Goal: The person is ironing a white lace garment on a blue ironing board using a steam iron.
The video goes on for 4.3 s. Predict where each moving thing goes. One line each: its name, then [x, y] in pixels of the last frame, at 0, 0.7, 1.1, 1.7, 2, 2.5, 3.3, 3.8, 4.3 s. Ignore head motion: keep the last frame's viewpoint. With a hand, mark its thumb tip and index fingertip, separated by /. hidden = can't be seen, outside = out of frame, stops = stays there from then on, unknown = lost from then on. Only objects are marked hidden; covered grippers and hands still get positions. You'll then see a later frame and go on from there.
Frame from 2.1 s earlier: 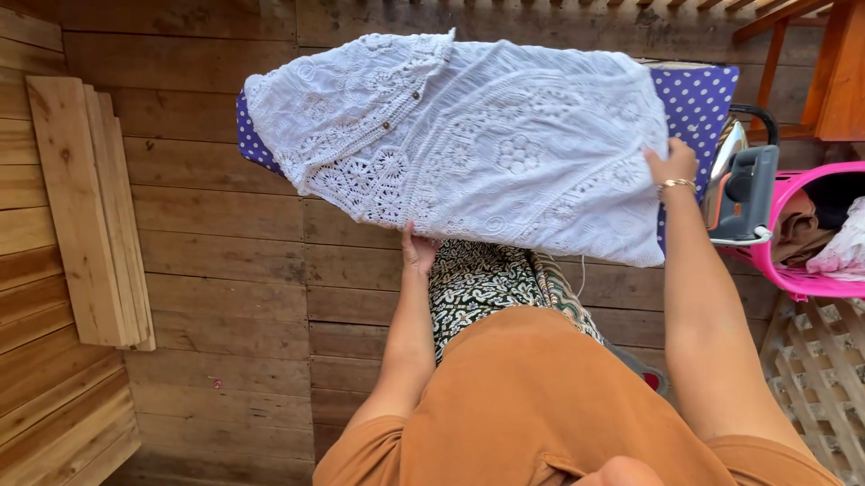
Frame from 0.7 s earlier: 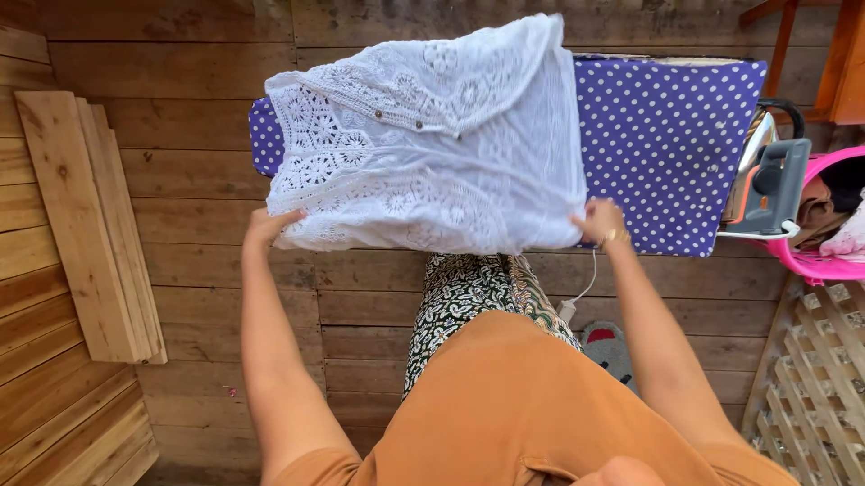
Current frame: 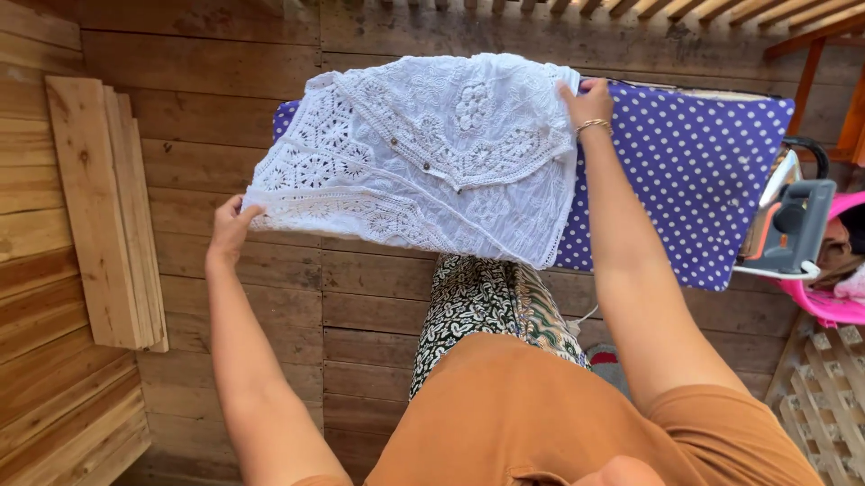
white lace cardigan: [426, 159] [522, 156] [514, 143] [505, 162] [508, 161] [480, 153] [505, 138] [530, 143] [520, 147]
left hand: [267, 206]/[265, 196] [371, 37]/[372, 22] [335, 83]/[296, 65] [289, 161]/[282, 164] [308, 143]/[293, 152] [248, 92]/[230, 98] [680, 159]/[693, 137] [702, 190]/[716, 150] [657, 231]/[682, 189]
right hand: [565, 81]/[587, 84] [658, 267]/[672, 272] [644, 263]/[659, 271] [661, 225]/[679, 233] [648, 236]/[665, 239] [629, 237]/[653, 239] [690, 218]/[691, 224] [754, 215]/[808, 197] [795, 206]/[793, 218]

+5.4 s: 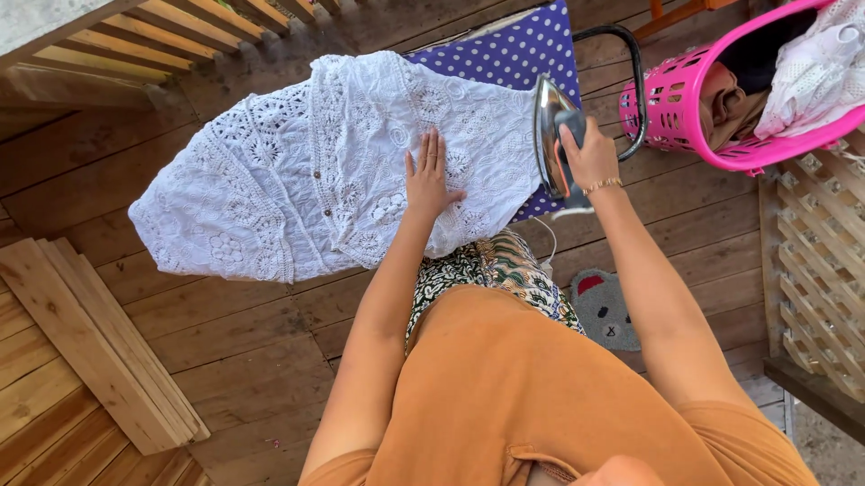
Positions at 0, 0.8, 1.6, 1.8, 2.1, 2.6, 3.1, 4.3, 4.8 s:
white lace cardigan: [345, 169] [345, 167] [332, 165] stops
grey steam iron: [561, 139] [563, 167] [478, 178] [489, 184] [511, 204] [432, 111] [463, 111] [496, 116] [495, 190]
left hand: [467, 199]/[438, 134] [463, 195]/[436, 130] [415, 194]/[403, 145] [407, 192]/[395, 141] [401, 181]/[393, 139] [412, 192]/[391, 129] stops
right hand: [562, 124]/[580, 123] [556, 155]/[574, 150] [458, 191]/[487, 178] [471, 209]/[501, 193] [500, 221]/[510, 198] [420, 90]/[437, 87] [448, 114]/[473, 95] [481, 115]/[505, 104] [480, 229]/[504, 206]

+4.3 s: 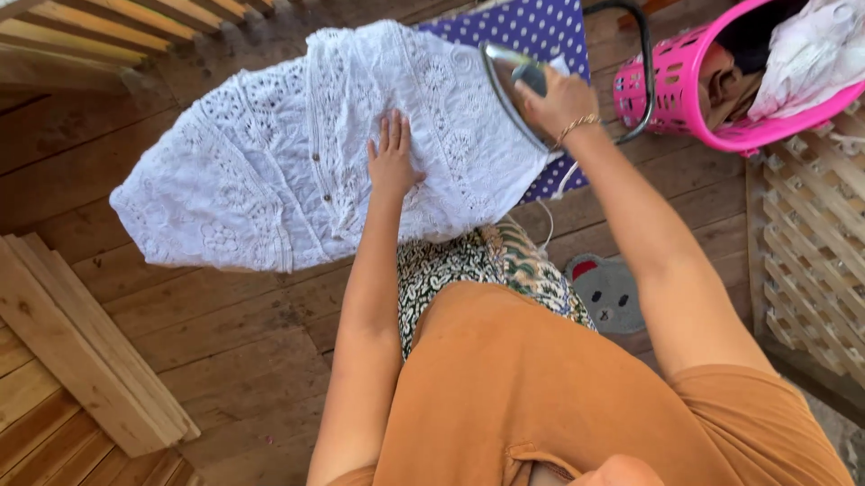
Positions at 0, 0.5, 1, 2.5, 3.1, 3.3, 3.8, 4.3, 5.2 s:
white lace cardigan: [341, 151] [346, 147] [358, 142] [339, 154] [333, 151] [330, 151] [341, 157] [370, 149] [360, 138]
grey steam iron: [523, 92] [519, 170] [521, 187] [364, 184] [321, 125] [336, 105] [396, 120] [404, 112] [399, 87]
left hand: [423, 180]/[402, 115] [423, 177]/[403, 109] [376, 188]/[339, 177] [311, 174]/[308, 175] [309, 171]/[308, 170] [308, 167]/[309, 169] [301, 162]/[301, 166] [367, 47]/[362, 59] [343, 39]/[327, 32]
right hand: [509, 90]/[531, 79] [505, 210]/[528, 186] [514, 184]/[527, 178] [342, 186]/[363, 166] [298, 115]/[327, 103] [311, 89]/[338, 91] [381, 96]/[402, 107] [386, 93]/[408, 96] [385, 69]/[398, 86]

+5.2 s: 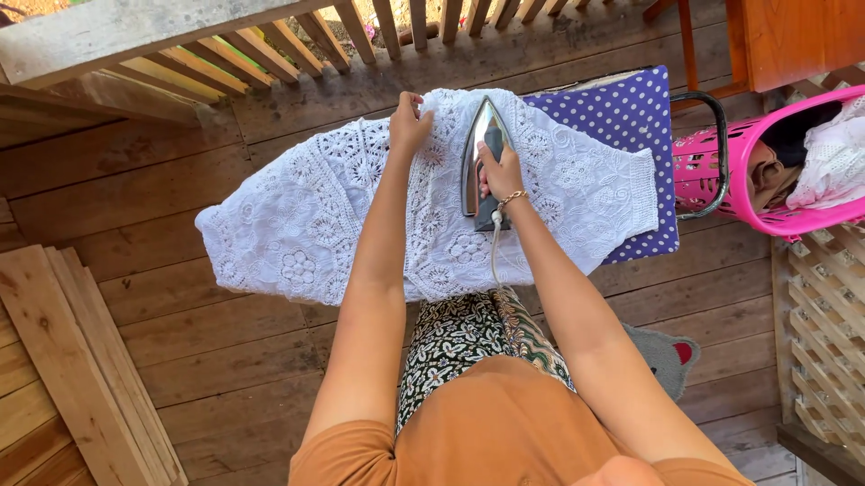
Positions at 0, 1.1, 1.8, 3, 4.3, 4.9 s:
white lace cardigan: [430, 196] [426, 207] [430, 205] [442, 214] [458, 213] [457, 215]
grey steam iron: [487, 159] [471, 238] [550, 194] [531, 267] [463, 271] [499, 286]
left hand: [431, 109]/[417, 101] [416, 128]/[396, 113] [402, 169]/[394, 178] [421, 250]/[411, 249] [420, 281]/[409, 275] [416, 281]/[410, 279]
right hand: [478, 143]/[484, 158] [471, 224]/[474, 223] [550, 175]/[555, 190] [524, 260]/[532, 262] [439, 283]/[457, 269] [483, 289]/[497, 274]

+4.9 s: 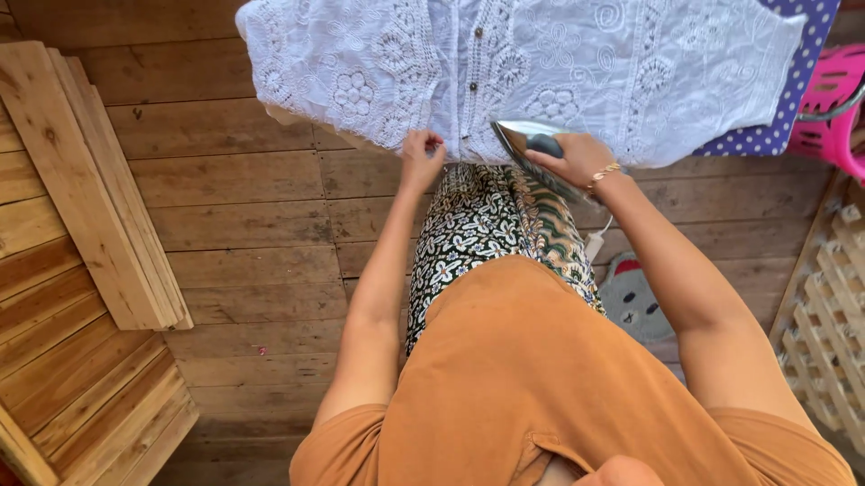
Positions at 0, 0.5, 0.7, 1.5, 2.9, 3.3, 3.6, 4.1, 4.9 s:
white lace cardigan: [511, 68] [499, 51] [494, 47] [480, 31] [499, 35] [518, 33] [519, 32] [520, 26] [515, 22]
grey steam iron: [543, 155] [498, 86] [544, 70] outside [589, 115] [622, 48] [753, 30] outside outside
left hand: [444, 144]/[437, 140] [458, 141]/[458, 122] [458, 144]/[459, 125] [424, 146]/[420, 122] [484, 145]/[479, 103] [489, 148]/[485, 105] [495, 146]/[488, 106] [497, 140]/[492, 101] [497, 136]/[491, 97]
right hand: [526, 151]/[542, 144] [478, 76]/[509, 64] [528, 62]/[550, 53] outside [581, 112]/[608, 101] [608, 40]/[627, 35] [742, 17]/[759, 22] outside [839, 60]/outside

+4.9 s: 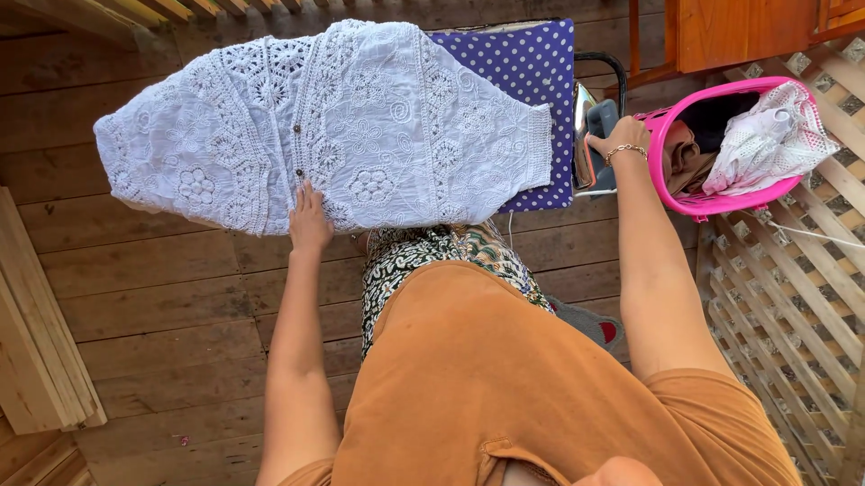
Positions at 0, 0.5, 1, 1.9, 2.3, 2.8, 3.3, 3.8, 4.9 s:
white lace cardigan: [327, 131] [330, 134] [331, 142] [277, 152] [284, 161] [278, 166] [269, 163] [271, 161] [263, 158]
grey steam iron: [596, 139] [597, 142] [596, 144] [525, 157] [525, 157] [525, 157] [536, 169] [297, 134] [271, 89]
left hand: [331, 221]/[319, 190] [327, 220]/[320, 195] [327, 225]/[317, 193] [215, 218]/[194, 206] [218, 245]/[204, 236] [238, 229]/[220, 206] [262, 132]/[257, 126] [281, 83]/[277, 75] [232, 192]/[218, 159]
right hand: [584, 142]/[617, 139] [586, 145]/[618, 138] [585, 144]/[622, 134] [464, 178]/[487, 175] [485, 219]/[510, 219] [517, 183]/[536, 166] [534, 161]/[550, 174] [300, 130]/[307, 137] [265, 65]/[284, 82]

